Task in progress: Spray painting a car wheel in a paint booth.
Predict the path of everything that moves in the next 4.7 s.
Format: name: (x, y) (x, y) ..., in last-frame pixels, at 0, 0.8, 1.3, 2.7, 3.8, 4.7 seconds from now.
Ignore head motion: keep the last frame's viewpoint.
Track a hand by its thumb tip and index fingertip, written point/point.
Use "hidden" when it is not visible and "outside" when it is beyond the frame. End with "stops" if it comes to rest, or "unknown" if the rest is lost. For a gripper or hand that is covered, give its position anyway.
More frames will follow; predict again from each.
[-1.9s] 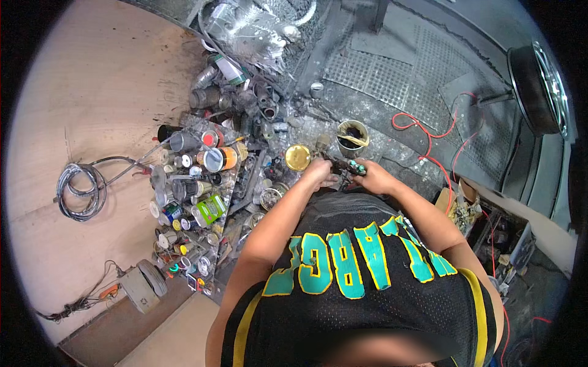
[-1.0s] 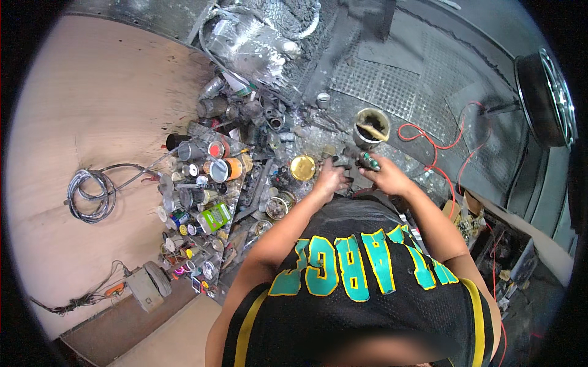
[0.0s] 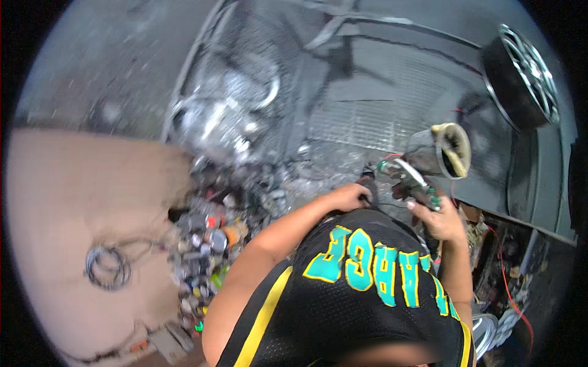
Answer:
paint spray gun with cup: (421, 172) (450, 154) (501, 150) (477, 149) (414, 164) (438, 113)
silver six-spoke alloy wheel: (522, 77) (522, 77) (522, 77) (474, 112) (467, 114) hidden
left hand: (367, 206)/(370, 200) (423, 106)/(417, 113) (371, 176)/(380, 186) (440, 107)/(448, 105) (452, 86)/(460, 77) unknown
right hand: (410, 203)/(408, 187) (425, 170)/(431, 154) (479, 155)/(484, 147) (451, 152)/(456, 145) (385, 159)/(401, 157) (415, 115)/(419, 111)

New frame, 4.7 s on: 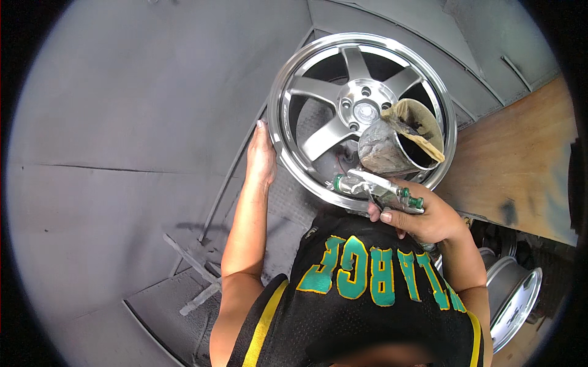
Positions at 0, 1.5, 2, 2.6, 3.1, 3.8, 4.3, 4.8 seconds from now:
paint spray gun with cup: (379, 178) (380, 176) (435, 183) (425, 216) (476, 235) (449, 225) (442, 228) (397, 251)
right hand: (383, 217)/(370, 195) (372, 211)/(374, 180) (414, 211)/(417, 197) (406, 249)/(408, 227) (455, 249)/(460, 238) (432, 244)/(432, 230) (426, 245)/(436, 220) (386, 289)/(384, 258)

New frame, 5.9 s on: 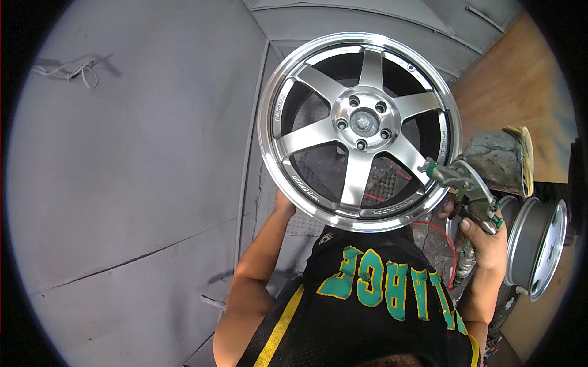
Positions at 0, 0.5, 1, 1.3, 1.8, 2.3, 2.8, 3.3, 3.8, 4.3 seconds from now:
paint spray gun with cup: (469, 180) (489, 191) (482, 191) (477, 187) (475, 194) stops
silver six-spoke alloy wheel: (362, 128) (356, 119) (314, 118) (337, 122) (438, 125) stops
left hand: (290, 178)/(296, 173) (326, 203)/(329, 203) (292, 194)/(293, 191) (335, 215)/(334, 218) (390, 207)/(386, 208) (374, 201)/(366, 201) (369, 204)/(361, 206) (378, 203)/(370, 206) (380, 189)/(372, 195) (378, 199)/(369, 207)
right hand: (462, 220)/(461, 193) (480, 204)/(478, 193) (485, 217)/(476, 206) (485, 209)/(470, 192) (482, 216)/(468, 199) (482, 216)/(470, 203) (484, 216)/(470, 202) (483, 216)/(469, 201) stops

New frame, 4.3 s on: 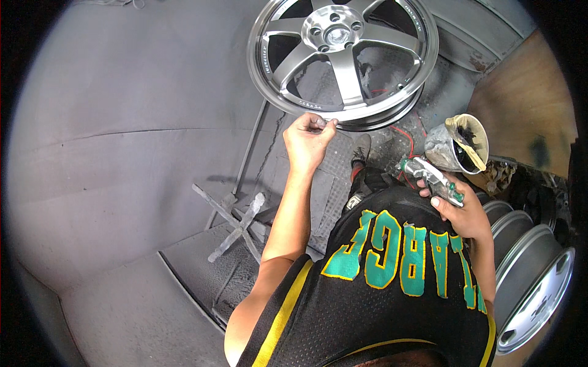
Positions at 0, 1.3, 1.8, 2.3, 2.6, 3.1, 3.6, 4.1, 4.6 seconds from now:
paint spray gun with cup: (434, 171) (431, 171) (429, 171) (430, 171) (431, 170) (407, 163) (439, 170) (434, 180) (419, 175)
left hand: (332, 123)/(323, 126) (327, 123)/(318, 129) (321, 122)/(314, 127) (321, 122)/(311, 126) (331, 121)/(320, 127) (320, 122)/(312, 129) (399, 190)/(407, 193) (390, 190)/(392, 191) (373, 138)/(376, 142)
right hand: (433, 201)/(427, 174) (432, 201)/(423, 178) (432, 201)/(423, 177) (433, 200)/(423, 177) (434, 200)/(425, 178) (413, 197)/(400, 173) (439, 198)/(432, 177) (428, 202)/(425, 188) (410, 204)/(407, 192)

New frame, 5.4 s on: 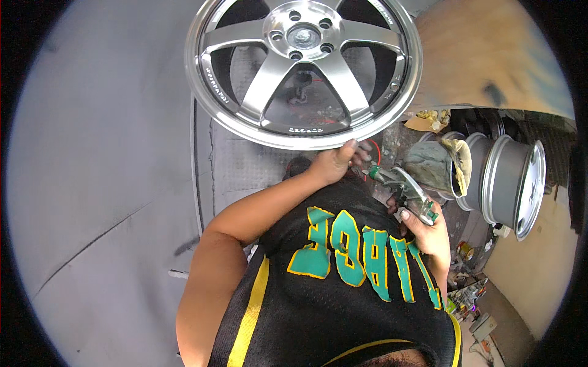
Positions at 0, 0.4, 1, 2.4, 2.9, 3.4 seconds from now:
paint spray gun with cup: (410, 183) (402, 197) (388, 207) (417, 128) (400, 107) (424, 100)
silver six-spoke alloy wheel: (303, 46) (296, 45) (298, 45) (307, 60) hidden hidden
left hand: (355, 139)/(365, 144) (378, 149)/(379, 149) (323, 149)/(333, 135) (239, 138)/(241, 137) unknown
right hand: (402, 213)/(397, 198) (386, 222)/(386, 207) (376, 240)/(372, 216) (384, 165)/(393, 147) (373, 144)/(379, 128) (394, 132)/(400, 121)

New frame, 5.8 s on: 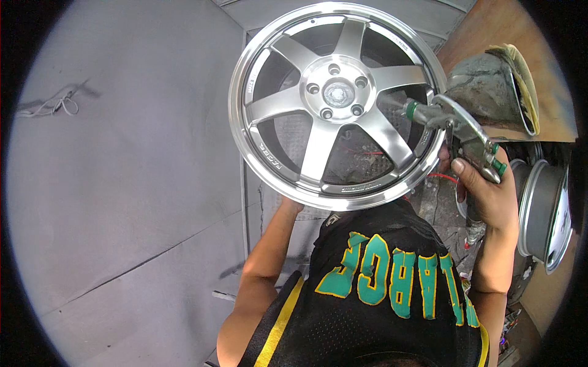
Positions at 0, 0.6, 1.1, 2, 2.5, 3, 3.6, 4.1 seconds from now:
paint spray gun with cup: (459, 117) (465, 120) (442, 134) (459, 129) (445, 137) (461, 128) (460, 130) (473, 123)
right hand: (456, 164)/(456, 143) (458, 166)/(459, 145) (441, 181)/(437, 156) (453, 177)/(457, 149) (445, 184)/(444, 151) (456, 176)/(461, 151) (456, 179)/(462, 148) (462, 173)/(468, 149)

